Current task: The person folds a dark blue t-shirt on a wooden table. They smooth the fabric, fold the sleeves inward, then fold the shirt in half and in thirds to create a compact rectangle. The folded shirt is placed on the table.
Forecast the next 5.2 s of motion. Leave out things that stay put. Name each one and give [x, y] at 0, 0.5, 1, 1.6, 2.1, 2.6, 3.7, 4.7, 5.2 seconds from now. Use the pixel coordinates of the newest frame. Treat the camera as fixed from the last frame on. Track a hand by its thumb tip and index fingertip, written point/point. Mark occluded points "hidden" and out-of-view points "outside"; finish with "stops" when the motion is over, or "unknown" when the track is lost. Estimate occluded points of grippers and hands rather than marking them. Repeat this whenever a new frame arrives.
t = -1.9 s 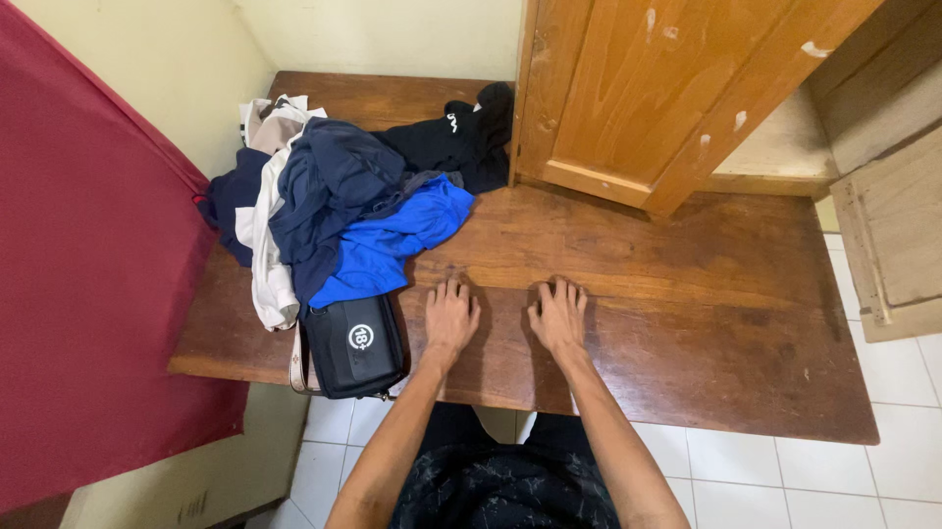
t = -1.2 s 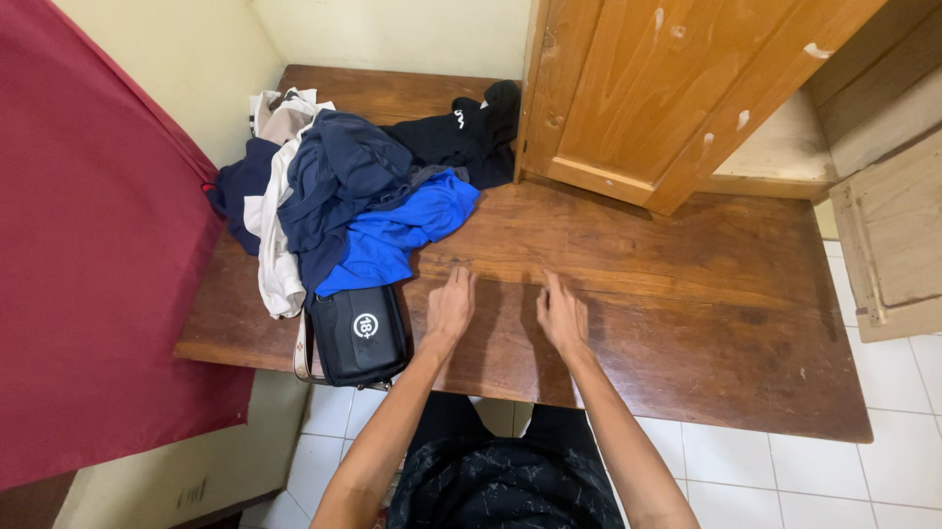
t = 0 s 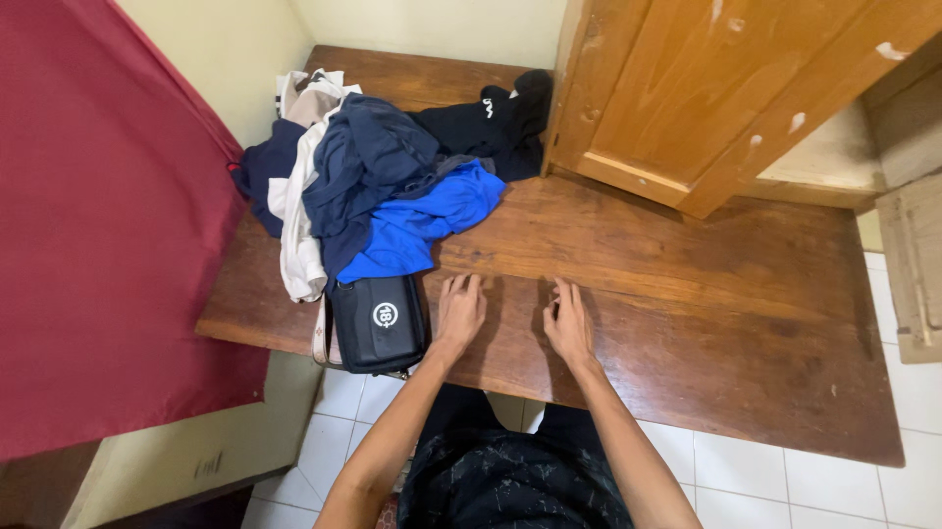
black zippered bag with strap: [378, 320] [378, 320] [365, 326] [298, 424] outside hidden [335, 447] stops
dark blue t-shirt: [368, 162] [368, 162] [368, 162] [368, 162] [368, 162] [368, 162] [368, 162] [383, 157] [406, 175]
bright blue shirt: [421, 220] [421, 220] [421, 220] [421, 220] [421, 220] [421, 220] [421, 220] [474, 200] [472, 206]
white and navy shirt: [296, 212] [296, 212] [296, 212] [296, 212] [296, 212] [296, 212] [296, 212] [338, 216] [333, 203]
left hand: [480, 293]/[480, 279] [457, 292]/[452, 275] [414, 306]/[358, 282] [331, 410]/[254, 414] [333, 517]/outside [347, 472]/[323, 489] [322, 333]/[320, 343] [416, 262]/[396, 260] [398, 253]/[384, 244]
right hand: [550, 308]/[557, 277] [535, 305]/[542, 277] [525, 304]/[531, 274] [522, 304]/[530, 274] [514, 299]/[521, 272] [520, 297]/[524, 271] [399, 259]/[420, 205] [407, 212]/[426, 175] [452, 213]/[456, 225]

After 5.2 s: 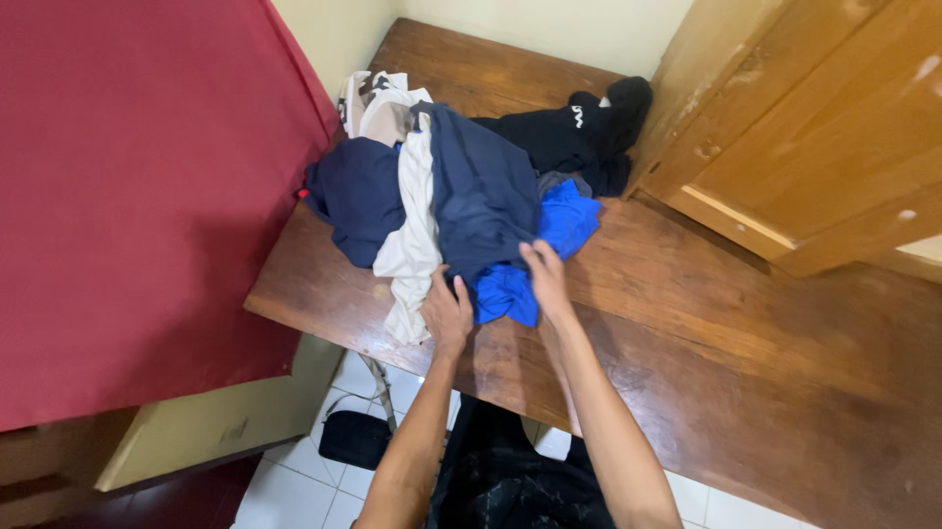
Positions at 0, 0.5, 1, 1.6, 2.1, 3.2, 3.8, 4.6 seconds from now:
dark blue t-shirt: [483, 198] [605, 307] [626, 309] [653, 348] [649, 354] [635, 361] [616, 374] [646, 417]
bright blue shirt: [548, 240] [501, 267] [508, 260] [510, 246] [551, 280] stops
white and navy shirt: [411, 238] [438, 244] stops
left hand: [458, 277]/[442, 265] [490, 298]/[455, 270] [574, 332]/[543, 305] [506, 283]/[485, 258] [600, 377]/[614, 354] [505, 308]/[484, 268] [515, 348]/[517, 331] [622, 425]/[673, 396]
right hand: [523, 242]/[524, 253] [733, 360]/[732, 349] [652, 362]/[663, 361] [713, 413]/[725, 403] [699, 413]/[698, 403] [722, 390]/[784, 360] [656, 420]/[685, 399] [634, 440]/[681, 380]

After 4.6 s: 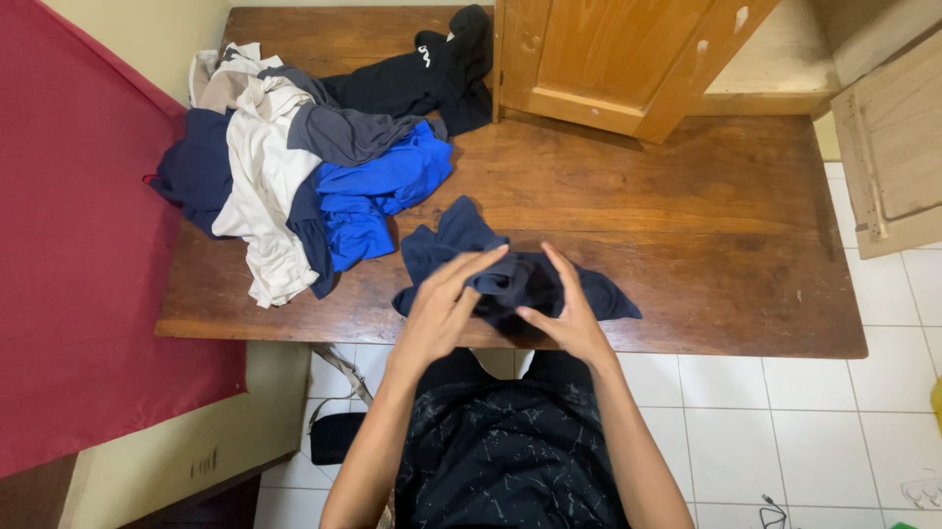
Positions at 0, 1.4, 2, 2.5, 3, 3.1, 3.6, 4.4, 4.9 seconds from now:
dark blue t-shirt: [503, 282] [505, 317] [510, 233] [510, 233] [511, 236] [510, 237] [517, 241] [523, 244] [527, 246]
left hand: [471, 289]/[500, 248] [409, 224]/[415, 239] [488, 290]/[471, 256] stops
right hand: [520, 314]/[545, 249] [605, 257]/[603, 262] [507, 309]/[524, 278] [573, 281]/[602, 258] [583, 290]/[590, 284] [587, 292]/[596, 285] [622, 293]/[630, 274] [593, 345]/[622, 317] [659, 323]/[680, 297]

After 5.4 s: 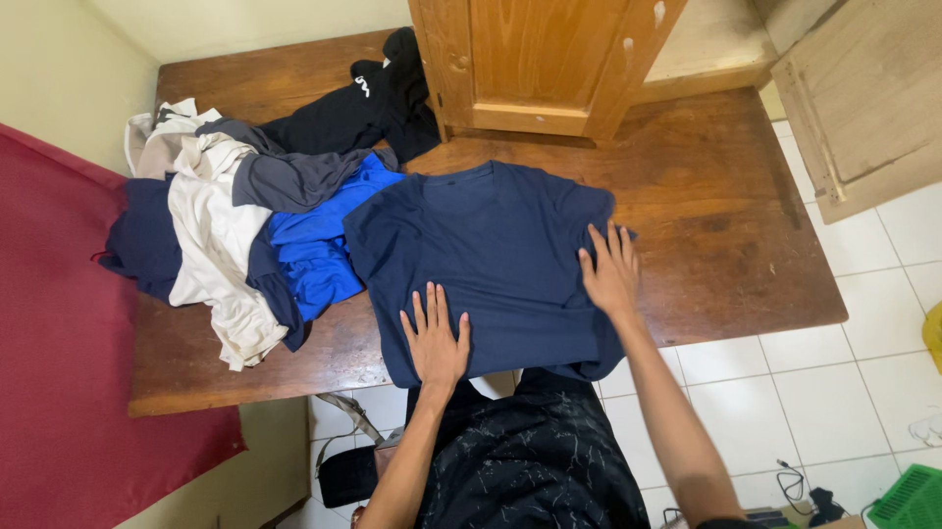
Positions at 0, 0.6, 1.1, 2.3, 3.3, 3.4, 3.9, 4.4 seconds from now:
dark blue t-shirt: [489, 272] [496, 263] [501, 265] [491, 274] [502, 286] [506, 287] [500, 297] [545, 250]
left hand: [464, 314]/[436, 286] [464, 317]/[437, 287] [464, 318]/[437, 289] [436, 263]/[413, 234] [397, 261]/[366, 245] [399, 262]/[375, 246] [401, 259]/[371, 238] [502, 288]/[478, 259]
right hand: [583, 254]/[594, 228] [595, 250]/[619, 228] [623, 217]/[655, 194] [578, 312]/[596, 283] [598, 321]/[626, 297] [598, 321]/[627, 298] [604, 267]/[627, 253] unknown

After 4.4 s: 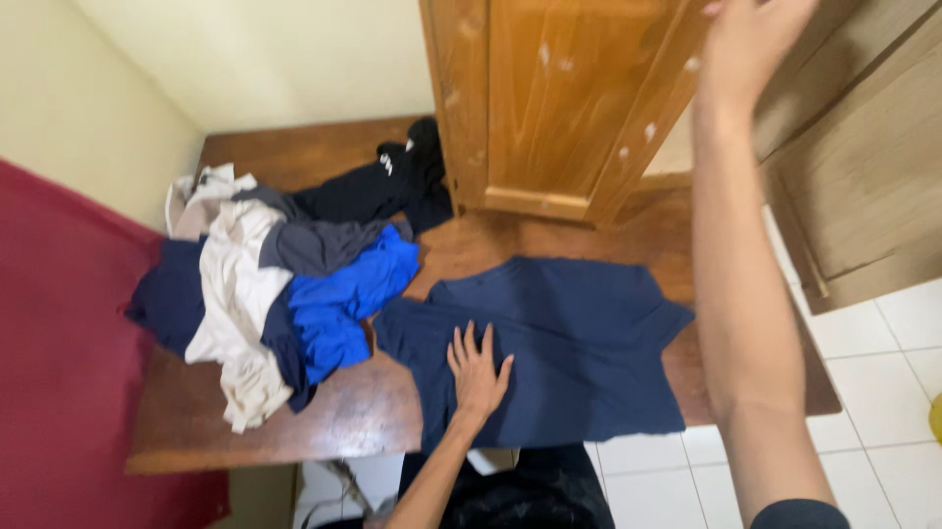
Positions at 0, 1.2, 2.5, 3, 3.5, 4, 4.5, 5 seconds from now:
left hand: [507, 356]/[485, 327] [533, 56]/outside [540, 103]/[553, 30] [534, 47]/outside [539, 47]/outside [542, 53]/outside [537, 57]/outside [492, 281]/[470, 252]

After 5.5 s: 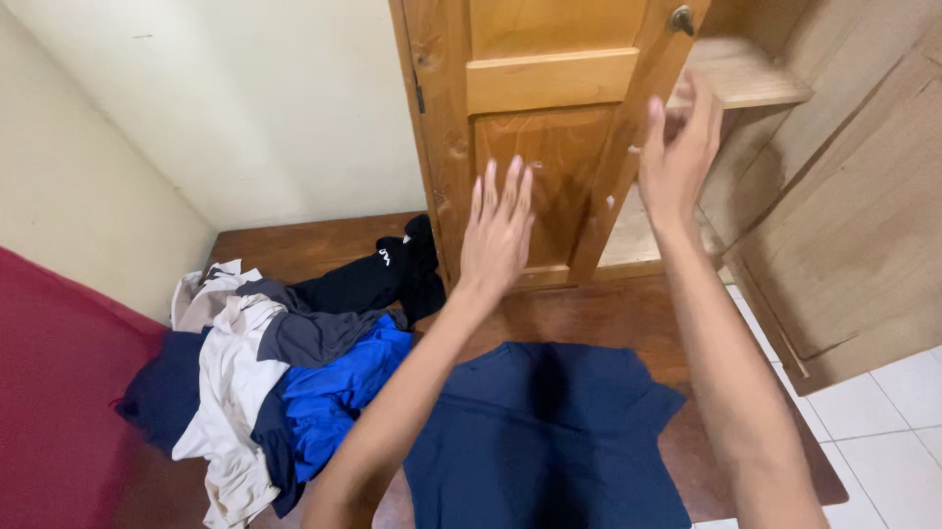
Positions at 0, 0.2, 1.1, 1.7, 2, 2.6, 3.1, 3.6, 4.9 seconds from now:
dark blue t-shirt: [542, 441] [542, 441] [542, 441] [542, 441] [542, 441] [480, 527] outside outside [477, 522]
varnished wooden cabinet door: [548, 91] [533, 88] [532, 86] [543, 260] stops
small dark cabinet key: [683, 21] [672, 28] [664, 26] hidden hidden hidden hidden hidden hidden
left hand: [528, 224]/[522, 178] [546, 132]/[555, 69] [544, 151]/[546, 88] [472, 470]/[449, 436] [458, 462]/[433, 431] [422, 496]/[399, 465] [439, 490]/[411, 460] [433, 472]/[406, 442] [387, 475]/[370, 472]
right hand: [656, 112]/[683, 82] [662, 18]/[670, 19] [649, 88]/[647, 103] [555, 443]/[571, 412] [543, 441]/[557, 406] [549, 477]/[567, 441] [548, 470]/[562, 435] [546, 462]/[556, 425] [594, 480]/[627, 448]

